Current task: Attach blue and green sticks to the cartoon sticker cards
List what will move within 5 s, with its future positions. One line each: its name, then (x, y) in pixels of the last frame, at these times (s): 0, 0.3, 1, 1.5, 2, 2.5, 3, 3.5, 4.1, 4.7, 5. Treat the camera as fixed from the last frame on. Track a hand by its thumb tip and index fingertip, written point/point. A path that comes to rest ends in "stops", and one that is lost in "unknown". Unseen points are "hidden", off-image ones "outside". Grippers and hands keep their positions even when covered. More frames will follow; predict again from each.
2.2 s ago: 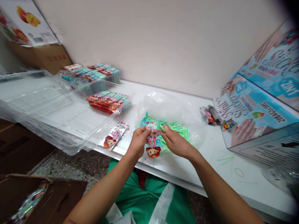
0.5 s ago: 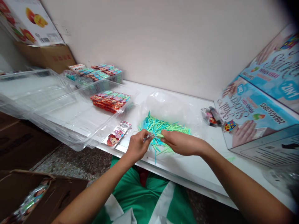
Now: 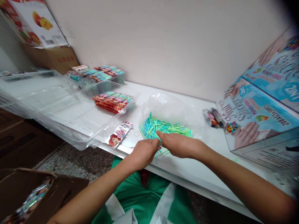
cartoon girl sticker card: (153, 147) (155, 154) (154, 151) (156, 154) (155, 156) (155, 158) (155, 157) (156, 157) stops
small bunch of green sticks: (159, 142) (158, 142) (154, 141) (155, 138) (156, 140) (157, 140) (156, 141) (156, 142) (159, 142) (156, 142) (157, 142)
left hand: (160, 149)/(159, 148) (161, 146)/(161, 152) (157, 140)/(157, 145) (160, 141)/(160, 147) (162, 144)/(160, 148) (163, 145)/(162, 151) (163, 147)/(160, 149) (164, 149)/(160, 150) (166, 151)/(161, 151) (164, 148)/(161, 150) (165, 147)/(163, 150)
right hand: (168, 145)/(159, 140) (156, 135)/(160, 138) (159, 135)/(159, 138) (172, 124)/(171, 128) (173, 125)/(172, 129) (166, 133)/(167, 138) (177, 125)/(177, 131) (175, 127)/(175, 133) (170, 131)/(170, 136) (164, 140)/(162, 145) (166, 141)/(166, 145)

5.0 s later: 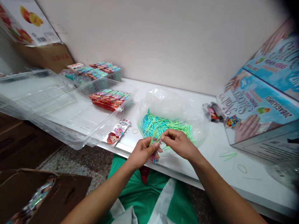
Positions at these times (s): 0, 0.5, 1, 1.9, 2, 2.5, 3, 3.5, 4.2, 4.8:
cartoon girl sticker card: (155, 154) (154, 156) (154, 157) (154, 160) (154, 160) (154, 158) (155, 159) (155, 156) (153, 151) (150, 140)
small bunch of green sticks: (154, 139) (154, 139) (156, 142) (157, 149) (157, 149) (156, 148) (157, 149) (158, 146) (156, 143) (152, 137)
left hand: (161, 144)/(161, 147) (159, 142)/(161, 149) (160, 143)/(162, 151) (159, 143)/(162, 150) (158, 142)/(162, 150) (158, 142)/(160, 151) (159, 143)/(161, 151) (160, 142)/(161, 151) (159, 141)/(160, 148) (152, 134)/(155, 131)
right hand: (163, 138)/(163, 141) (161, 138)/(161, 141) (160, 139)/(158, 142) (160, 136)/(161, 139) (162, 137)/(163, 140) (159, 137)/(157, 139) (161, 140)/(158, 141) (159, 128)/(158, 132) (160, 123)/(159, 127) (157, 132)/(155, 136)

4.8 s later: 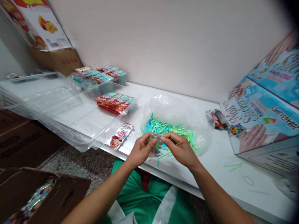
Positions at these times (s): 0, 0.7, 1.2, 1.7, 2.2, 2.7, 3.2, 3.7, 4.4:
cartoon girl sticker card: (155, 146) (115, 103) (102, 87) hidden hidden hidden hidden hidden hidden
cartoon girl sticker card: (121, 136) (121, 136) (121, 136) (121, 136) (126, 129) (138, 141) (146, 139) (147, 137) (153, 132)
small bunch of green sticks: (156, 143) (116, 95) hidden hidden hidden hidden hidden hidden hidden
small bunch of blue and green sticks: hidden hidden hidden hidden hidden hidden hidden (197, 128) (189, 124)
left hand: (157, 140)/(159, 137) (121, 102)/(119, 100) (105, 88)/(103, 86) (130, 122)/(133, 121) (129, 128)/(127, 127) (141, 125)/(146, 129) (152, 126)/(154, 130) (153, 124)/(153, 127) (158, 119)/(159, 124)
right hand: (162, 139)/(160, 142) (173, 117)/(166, 117) (184, 133)/(182, 132) (169, 135)/(167, 138) (187, 154)/(184, 159) (192, 134)/(194, 138) (185, 129)/(184, 133) (195, 129)/(193, 130) (187, 123)/(190, 128)

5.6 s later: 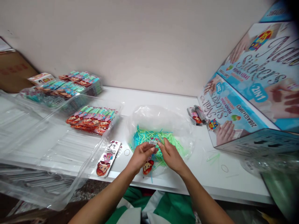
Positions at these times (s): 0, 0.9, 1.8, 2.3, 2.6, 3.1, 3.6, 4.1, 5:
cartoon girl sticker card: (150, 158) (147, 150) (151, 159) (145, 173) (145, 175) (145, 177) (143, 178) (144, 181) (142, 178)
small bunch of blue and green sticks: (160, 142) (159, 151) (155, 151) (153, 156) (152, 158) (153, 159) stops
left hand: (157, 148)/(157, 147) (152, 151)/(152, 152) (156, 159)/(156, 163) (153, 152)/(155, 158) (153, 153)/(155, 158) (153, 154)/(155, 159) (153, 155)/(156, 161) stops
right hand: (160, 144)/(160, 148) (159, 155)/(162, 158) (160, 161)/(154, 152) (155, 145)/(155, 146) (157, 147)/(157, 152) (156, 147)/(156, 150) (155, 147)/(154, 150) (156, 150)/(153, 144) (158, 148)/(152, 139)

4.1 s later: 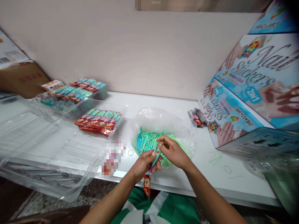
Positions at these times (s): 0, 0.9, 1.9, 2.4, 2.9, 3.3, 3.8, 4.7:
cartoon girl sticker card: (149, 175) (147, 173) (144, 168) (143, 168) (142, 167) (146, 166) (146, 166) (143, 151)
small bunch of blue and green sticks: (156, 156) (155, 157) (150, 154) (148, 153) (148, 150) (151, 145) (148, 151) (147, 146)
left hand: (156, 151)/(160, 159) (157, 152)/(161, 159) (150, 147)/(155, 153) (148, 147)/(153, 153) (148, 146)/(150, 150) (155, 151)/(153, 153) (155, 153)/(152, 154) (148, 152)/(149, 146)
right hand: (160, 147)/(156, 141) (161, 145)/(156, 137) (168, 127)/(166, 129) (163, 136)/(163, 137) (161, 131)/(161, 132) (160, 128)/(160, 125) (153, 137)/(153, 132) (154, 140)/(155, 128)

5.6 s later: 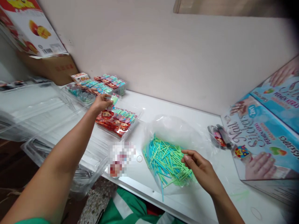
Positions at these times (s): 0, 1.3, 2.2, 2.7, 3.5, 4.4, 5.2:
cartoon girl sticker card: (121, 160) (121, 160) (126, 159) (138, 150) (166, 130) (167, 139) (172, 138)
handful of blue and green sticks: hidden hidden hidden hidden (173, 148) (179, 154) (180, 154)
right hand: (186, 157)/(182, 152) (187, 174)/(182, 168) (183, 174)/(179, 171) (173, 158)/(174, 158) (173, 150)/(172, 151) (178, 152)/(173, 149) (179, 156)/(180, 160)

